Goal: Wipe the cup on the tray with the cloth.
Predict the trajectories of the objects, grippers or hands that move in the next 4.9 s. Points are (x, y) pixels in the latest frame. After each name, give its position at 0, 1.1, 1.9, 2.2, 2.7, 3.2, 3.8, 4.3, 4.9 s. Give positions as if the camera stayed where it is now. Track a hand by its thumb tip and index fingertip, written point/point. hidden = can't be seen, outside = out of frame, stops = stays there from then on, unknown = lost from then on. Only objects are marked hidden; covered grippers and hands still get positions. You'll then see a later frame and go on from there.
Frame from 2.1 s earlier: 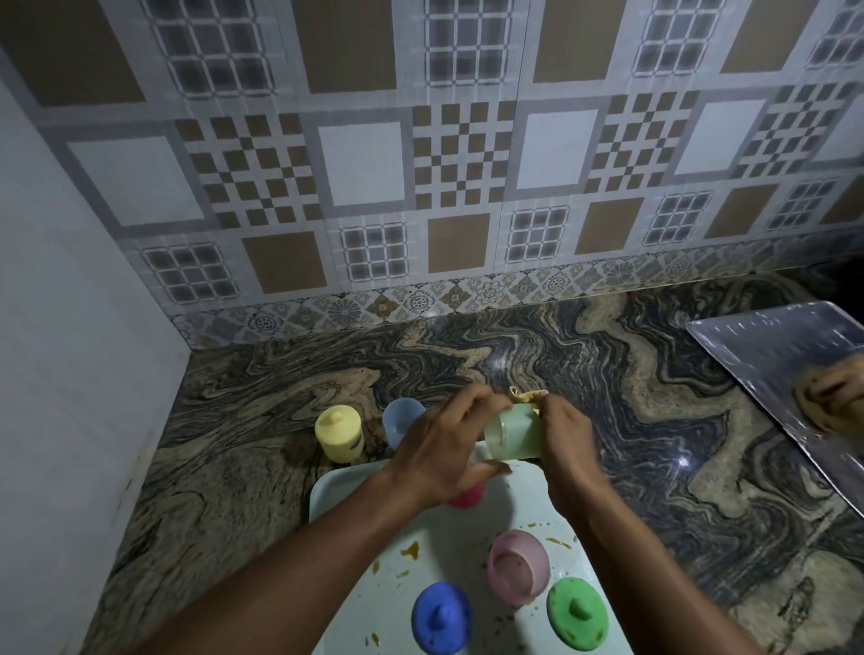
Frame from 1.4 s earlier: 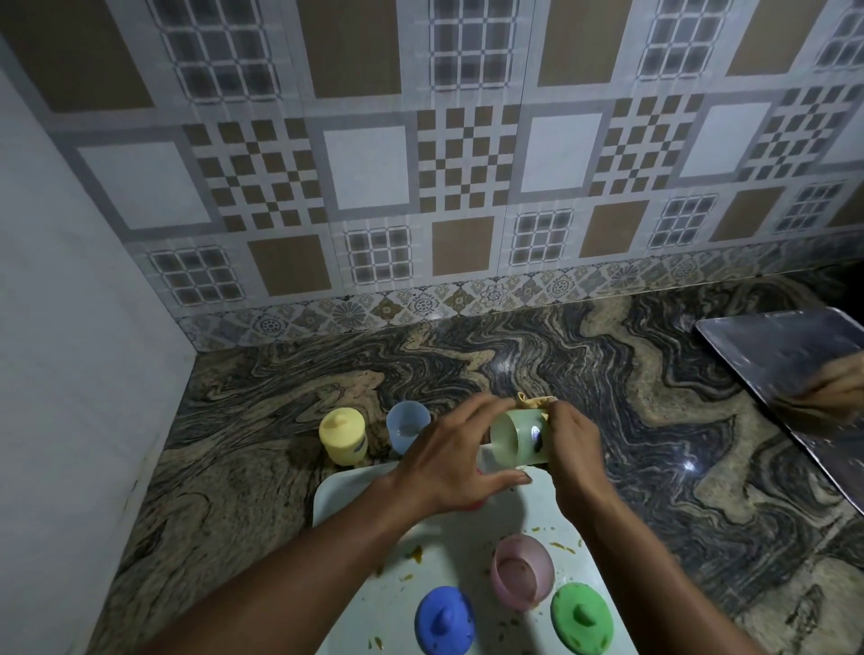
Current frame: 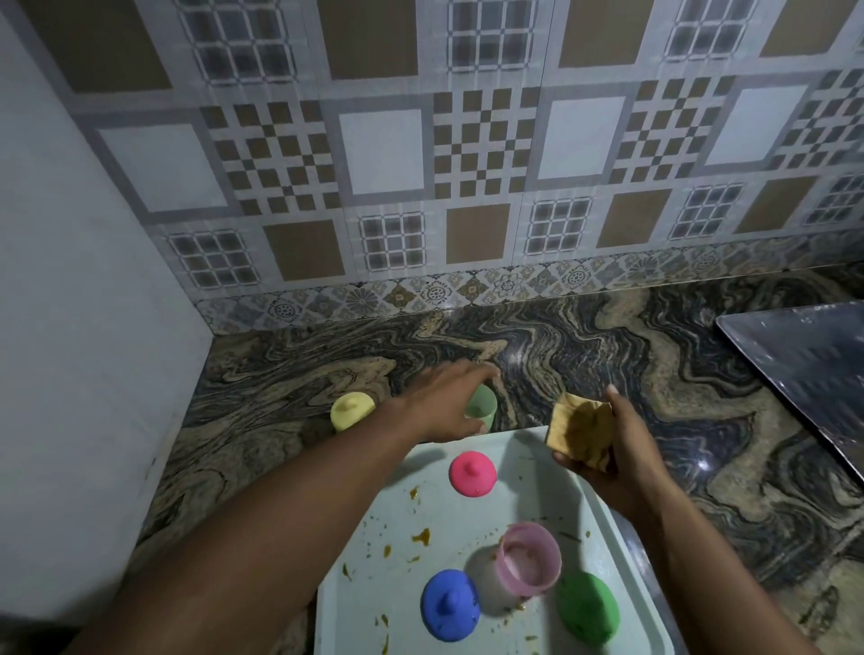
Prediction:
yellow cloth: (581, 431) (533, 462) (458, 518) (492, 455) (475, 460) (490, 437) (503, 422) (511, 463) (501, 447)
blue lid: (450, 604) (462, 597) (427, 458) (443, 441) (454, 475) (469, 458) (479, 437) (485, 468) (466, 439)
left hand: (486, 426)/(496, 367) (456, 581)/(456, 565) (425, 445)/(425, 431) (437, 436)/(434, 424) (454, 431)/(446, 446) (460, 429)/(451, 419) (471, 410)/(476, 429) (475, 436)/(481, 455) (460, 369)/(461, 428)
right hand: (606, 387)/(564, 402) (536, 456)/(521, 446) (463, 504)/(439, 500) (503, 413)/(463, 425) (456, 430)/(463, 443) (472, 423)/(474, 420) (473, 402)/(475, 398) (490, 433)/(496, 433) (478, 412)/(483, 414)

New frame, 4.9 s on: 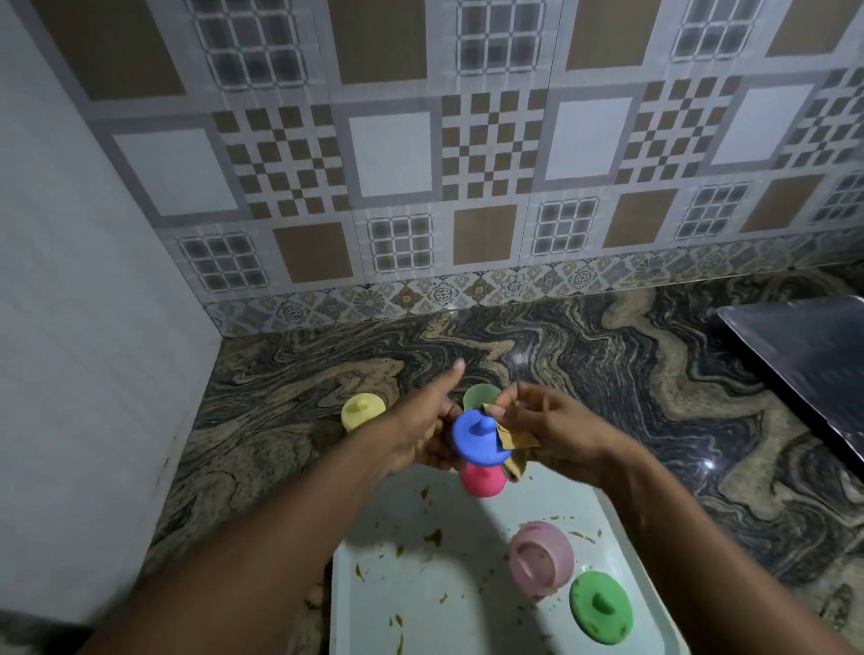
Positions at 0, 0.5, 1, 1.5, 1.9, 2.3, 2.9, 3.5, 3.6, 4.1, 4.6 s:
yellow cloth: (514, 446) (515, 434) (497, 400) (501, 398) (499, 399) (490, 405) (503, 418) (515, 410) (519, 411) (514, 417) (569, 441)
blue lid: (481, 438) (487, 424) (482, 405) (481, 400) (481, 396) (475, 392) (479, 426) (436, 403) stops
left hand: (472, 368)/(474, 427) (483, 362)/(481, 404) (450, 343)/(459, 379) (440, 354)/(455, 382) (438, 354)/(452, 385) (434, 358)/(453, 385) (481, 410)/(485, 399) (436, 393)/(429, 385) (436, 390)/(430, 382) (437, 399)/(429, 394) (451, 399)/(436, 381)
right hand: (491, 411)/(496, 413) (497, 393)/(505, 402) (493, 376)/(501, 386) (504, 380)/(508, 396) (503, 386)/(507, 400) (498, 397)/(502, 405) (493, 399)/(491, 404) (517, 389)/(497, 388) (520, 390)/(502, 391) (516, 394)/(498, 395) (589, 388)/(543, 417)

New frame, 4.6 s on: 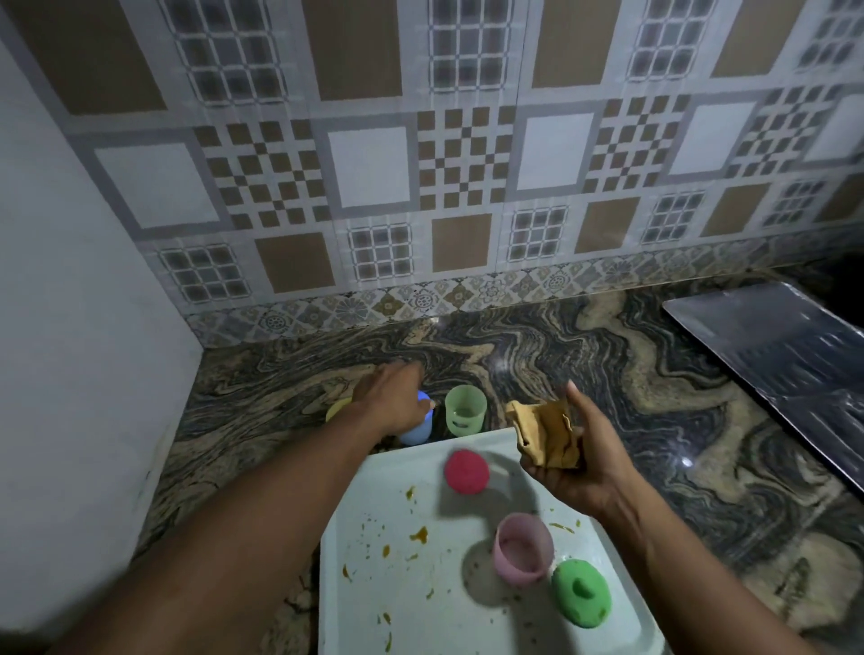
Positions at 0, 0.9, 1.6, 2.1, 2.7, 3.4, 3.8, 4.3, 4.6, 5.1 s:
yellow cloth: (545, 434) (643, 489) (601, 441) (576, 430) (525, 454) (540, 448) (541, 445) (543, 442) (519, 425) (512, 415)
green lid: hidden (592, 595) (568, 457) (508, 417) (496, 443) (512, 433) (512, 435) (512, 421) (498, 406) (496, 395)
left hand: (433, 399)/(418, 383) (587, 597)/(591, 554) (566, 444)/(556, 433) (506, 415)/(494, 408) (491, 389)/(489, 406) (508, 415)/(497, 411) (509, 416)/(505, 431) (515, 381)/(513, 421) (493, 345)/(485, 386) (467, 342)/(476, 380)
right hand: (562, 383)/(520, 412) (657, 441)/(626, 460) (602, 461)/(591, 420) (573, 421)/(559, 416) (501, 417)/(502, 410) (519, 408)/(522, 402) (518, 412)/(523, 399) (519, 403)/(523, 398) (509, 393)/(514, 391) (507, 388)/(512, 390)

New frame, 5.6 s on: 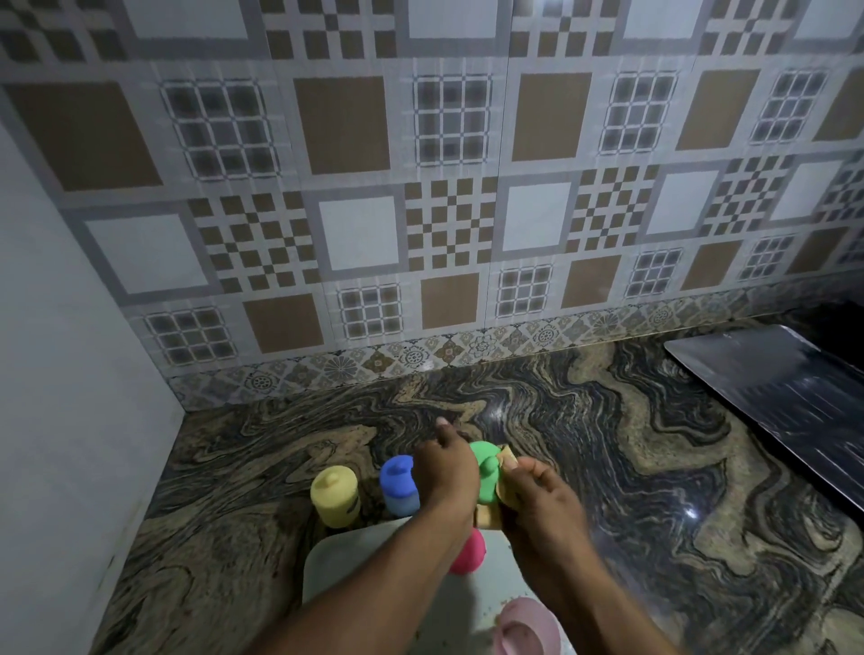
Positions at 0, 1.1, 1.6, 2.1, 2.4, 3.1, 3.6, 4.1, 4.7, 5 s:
yellow cloth: (502, 486) (508, 489) (493, 469) (487, 479) (512, 474) (498, 475) (518, 480) (520, 490) (536, 508) (570, 528)
green lid: (485, 470) (483, 483) (478, 462) (470, 465) (489, 458) (475, 471) (460, 457) stops
left hand: (441, 418)/(450, 447) (461, 412)/(474, 445) (442, 407)/(451, 440) (426, 423)/(436, 448) (479, 439)/(489, 422) (473, 458)/(474, 447) (459, 450)/(449, 447) (467, 457)/(456, 450) (470, 465)/(457, 452) (493, 499)/(491, 493)
right hand: (498, 466)/(501, 469) (492, 452)/(501, 454) (489, 448)/(496, 454) (488, 462)/(490, 467) (508, 444)/(511, 446) (494, 449)/(493, 454) (525, 457)/(503, 456) (526, 466)/(506, 466) (541, 490)/(529, 486) (592, 507)/(560, 498)

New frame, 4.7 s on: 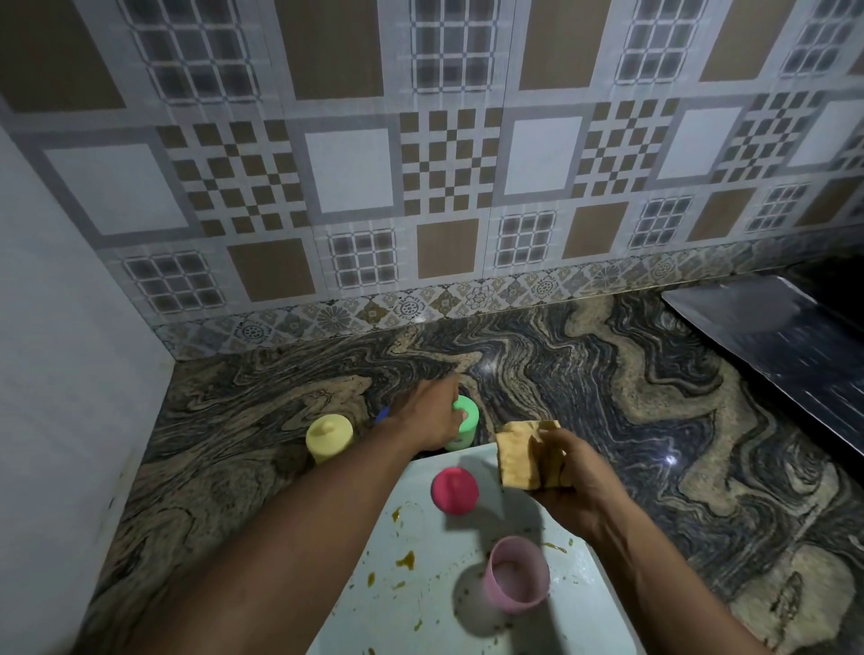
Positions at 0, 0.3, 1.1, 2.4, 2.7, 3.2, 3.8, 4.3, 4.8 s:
yellow cloth: (531, 455) (563, 473) (594, 528) (546, 565) (568, 494) (522, 465) (466, 398) (455, 395) (471, 400)
translucent pink cup: (516, 573) (516, 573) (529, 549) (570, 523) (537, 474) (507, 496) (462, 444) stops
left hand: (465, 413)/(453, 401) (488, 446)/(486, 441) (534, 536)/(527, 532) (565, 481)/(568, 478) (548, 477)/(548, 478) (511, 518)/(519, 442) (480, 470)/(452, 394) (461, 466)/(465, 403) (482, 458)/(456, 384)
right hand: (536, 437)/(524, 434) (586, 454)/(554, 445) (598, 535)/(574, 498) (556, 481)/(517, 500) (564, 455)/(522, 455) (517, 442)/(485, 447) (492, 403)/(465, 401) (488, 400)/(462, 400) (497, 403)/(471, 405)

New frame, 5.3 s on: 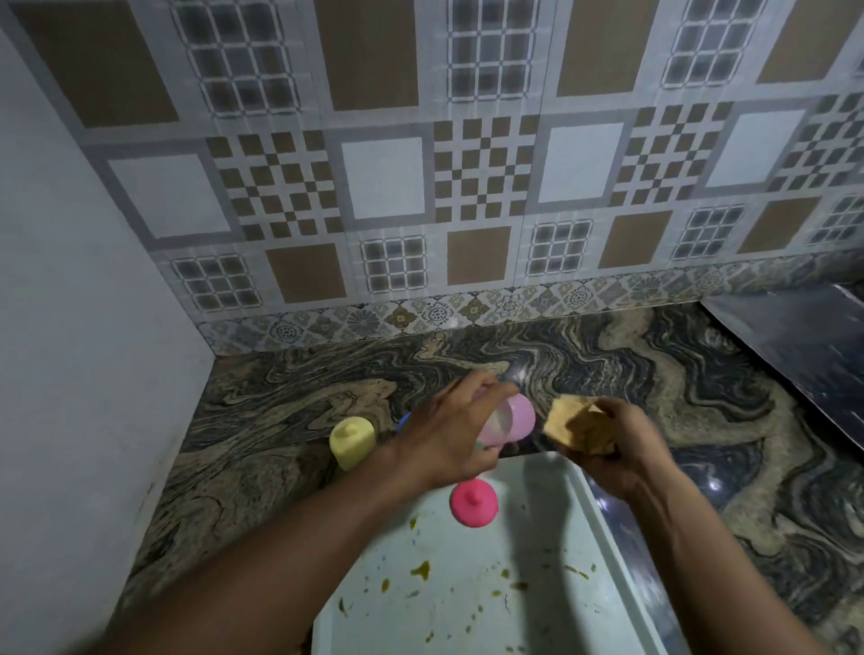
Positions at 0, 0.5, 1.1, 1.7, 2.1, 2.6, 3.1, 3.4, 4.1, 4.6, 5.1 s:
yellow cloth: (579, 425) (605, 450) (555, 491) (503, 505) (543, 500) (503, 489) (536, 490) (533, 471) (532, 503) (521, 473) (510, 432)
translucent pink cup: (508, 419) (540, 411) (533, 417) stops
bright pink lid: (474, 502) (474, 502) (481, 505) (478, 487) (488, 472) (503, 511) (525, 488) (518, 444) (504, 479) (504, 461) (494, 434)
left hand: (496, 445)/(512, 383) (538, 439)/(539, 405) (487, 485)/(498, 468) (486, 472)/(482, 473) (486, 470)/(473, 471) (495, 460)/(489, 473) (518, 467)/(512, 472) (510, 429)/(504, 439) (490, 398)/(497, 446) (477, 388)/(487, 428) (442, 391)/(459, 425)
right hand: (591, 403)/(572, 400) (617, 417)/(589, 425) (561, 501)/(545, 490) (529, 553)/(497, 490) (559, 467)/(530, 477) (500, 474)/(504, 472) (526, 450)/(524, 453) (537, 438)/(536, 442) (520, 457)/(524, 457) (516, 433)/(520, 439) (510, 429)/(512, 437)

